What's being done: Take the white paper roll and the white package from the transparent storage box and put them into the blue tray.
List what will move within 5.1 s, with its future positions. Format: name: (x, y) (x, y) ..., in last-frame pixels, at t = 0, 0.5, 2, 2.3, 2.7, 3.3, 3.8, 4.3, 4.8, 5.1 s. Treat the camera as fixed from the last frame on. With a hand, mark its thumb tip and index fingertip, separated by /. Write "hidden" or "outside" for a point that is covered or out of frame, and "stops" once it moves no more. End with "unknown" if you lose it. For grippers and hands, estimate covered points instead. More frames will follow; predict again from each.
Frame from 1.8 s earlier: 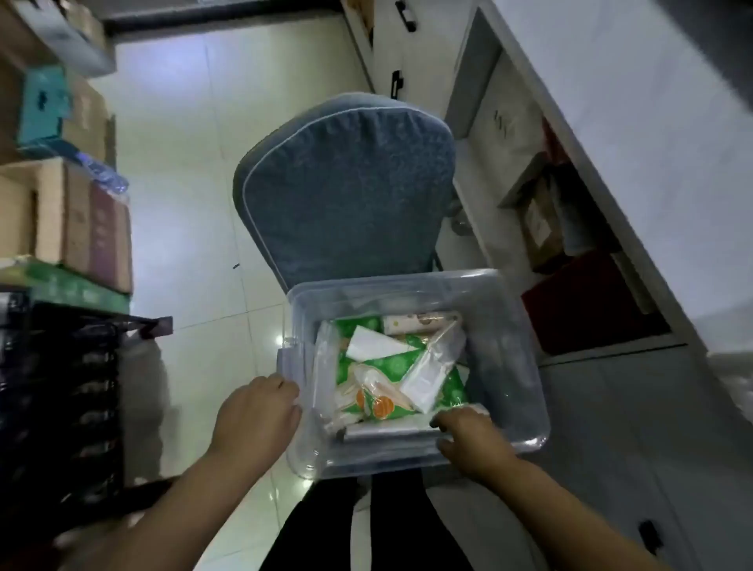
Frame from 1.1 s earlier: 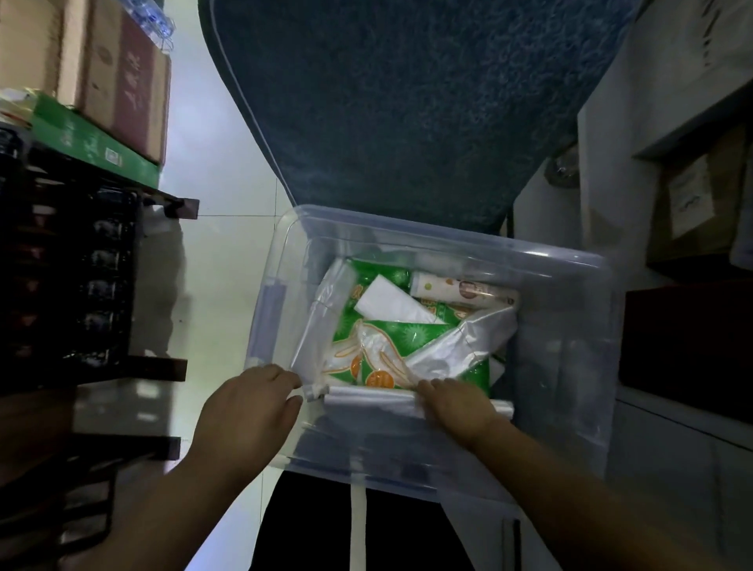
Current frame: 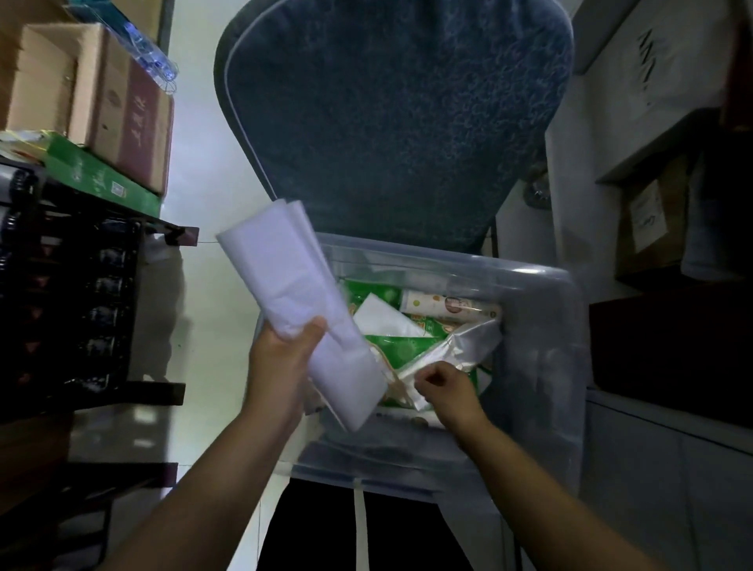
large folded white bag bundle: (304, 313) (288, 303) hidden hidden outside outside stops
folded translucent bag bundle: (453, 356) (446, 357) hidden hidden hidden hidden hidden hidden outside hidden
right hand: (413, 386)/(413, 381) (443, 354)/(445, 359) unknown

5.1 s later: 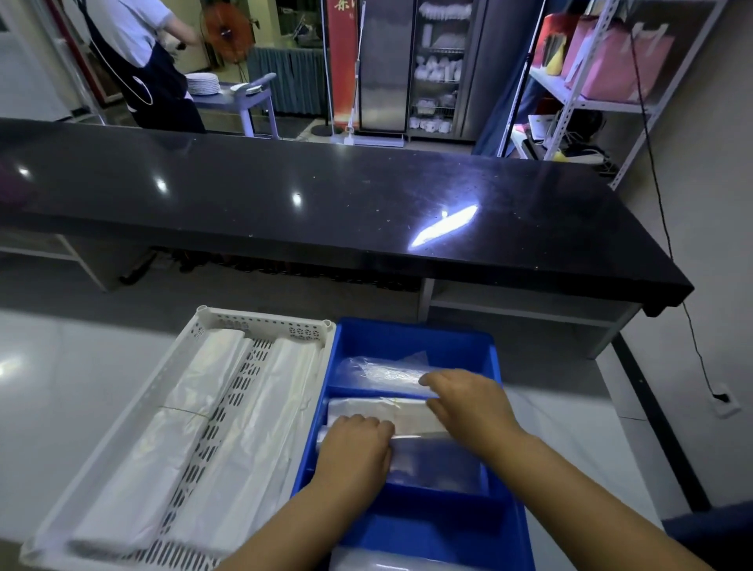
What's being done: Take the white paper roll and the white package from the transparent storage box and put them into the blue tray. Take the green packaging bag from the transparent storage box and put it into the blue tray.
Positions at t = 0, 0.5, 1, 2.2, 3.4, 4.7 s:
folded translucent bag bundle: (400, 416) (404, 409) (367, 446) stops
loose stack of clear plastic bags: (412, 459) (413, 454) (385, 462) stops
left hand: (391, 438)/(386, 431) (358, 454)/(360, 434) (272, 505)/(268, 486) outside outside unknown
right hand: (425, 394)/(415, 374) (454, 402)/(449, 405) (368, 439)/(373, 449) outside outside outside

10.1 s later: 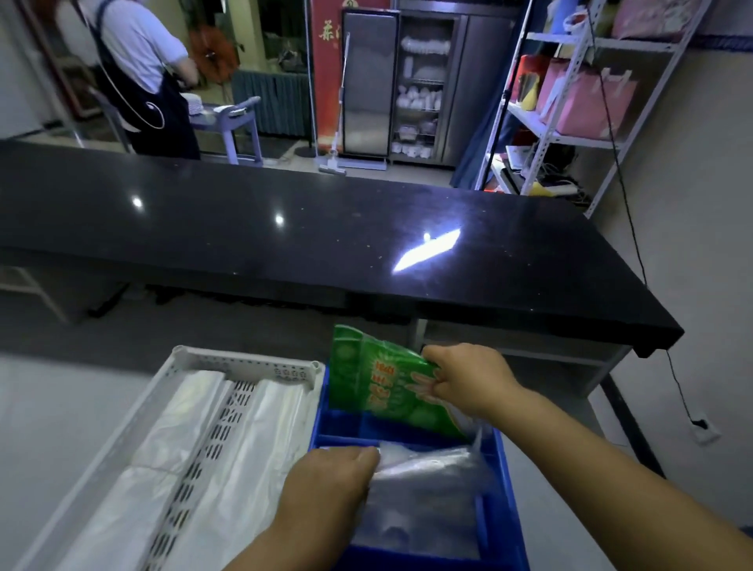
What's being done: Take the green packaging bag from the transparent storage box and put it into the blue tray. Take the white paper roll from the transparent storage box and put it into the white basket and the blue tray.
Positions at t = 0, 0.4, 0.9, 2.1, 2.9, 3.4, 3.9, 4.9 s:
folded thin clear plastic gloves: (421, 471) (413, 481) (400, 411) (399, 430) (410, 432) stops
left hand: (351, 533)/(347, 498) (338, 551)/(337, 516) (376, 405)/(381, 394) (339, 414)/(352, 408) (243, 481)/(249, 466) outside unknown
right hand: (426, 381)/(423, 363) (409, 383)/(404, 352) (404, 410)/(394, 371) (456, 420)/(424, 385) (372, 461)/(371, 447) outside outside outside

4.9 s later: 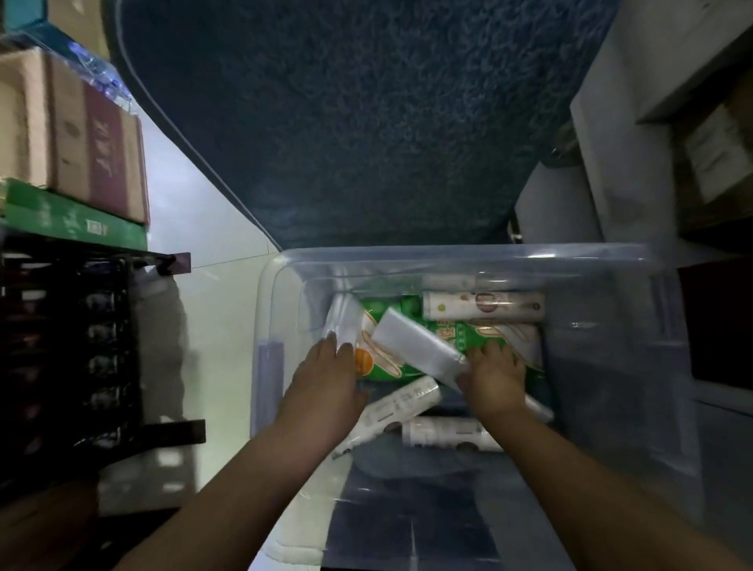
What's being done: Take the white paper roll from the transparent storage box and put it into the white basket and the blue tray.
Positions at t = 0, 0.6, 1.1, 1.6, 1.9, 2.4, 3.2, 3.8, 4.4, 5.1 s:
narrow folded white bag bundle: (453, 363) (494, 353) (498, 350) (537, 355) (746, 374) hidden outside outside outside outside
shiny folded clear bag bundle: (341, 330) (346, 333) (361, 362) (393, 367) (459, 388) hidden hidden hidden hidden hidden
left hand: (364, 387)/(351, 345) (351, 347)/(330, 321) (388, 379)/(336, 344) (392, 364)/(384, 358) (451, 392)/(457, 377) unknown
right hand: (461, 375)/(469, 357) (504, 381)/(510, 374) (513, 382)/(518, 377) (561, 397)/(567, 396) outside unknown

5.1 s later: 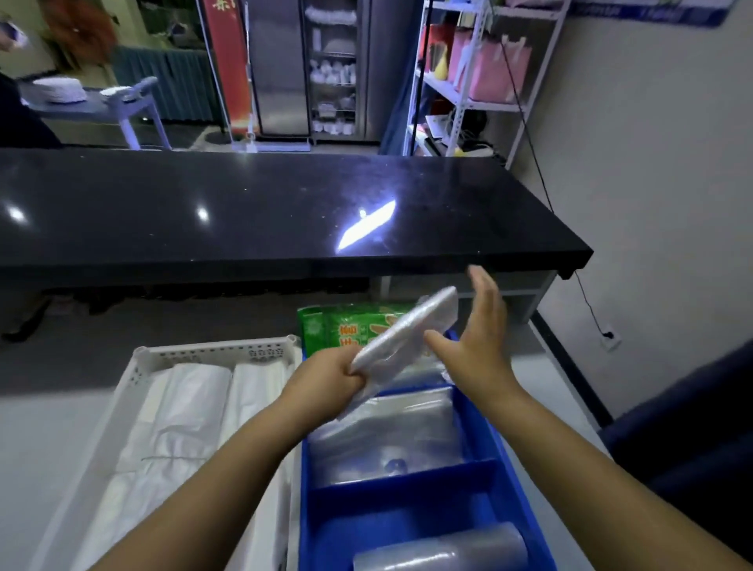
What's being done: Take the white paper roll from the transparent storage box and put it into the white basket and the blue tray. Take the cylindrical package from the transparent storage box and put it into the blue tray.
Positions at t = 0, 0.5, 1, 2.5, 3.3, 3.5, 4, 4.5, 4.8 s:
loose stack of clear plastic bags: (386, 441) (386, 441) (409, 443) (397, 461) (397, 461) (397, 461) (397, 461) (397, 461) hidden
shiny folded clear bag bundle: (394, 347) (403, 382) (404, 348) (393, 434) (395, 424) (400, 427) (359, 439) stops
left hand: (360, 375)/(371, 372) (377, 388)/(385, 371) (375, 435)/(369, 435) (367, 449)/(363, 410) (342, 463)/(345, 435) (359, 437)/(359, 426) (252, 488)/(252, 493) outside unknown
right hand: (426, 329)/(466, 268) (421, 386)/(425, 375) (433, 355)/(438, 354) (426, 447)/(417, 405) (438, 419)/(439, 414) (430, 412)/(421, 389) (360, 414)/(359, 420) outside outside

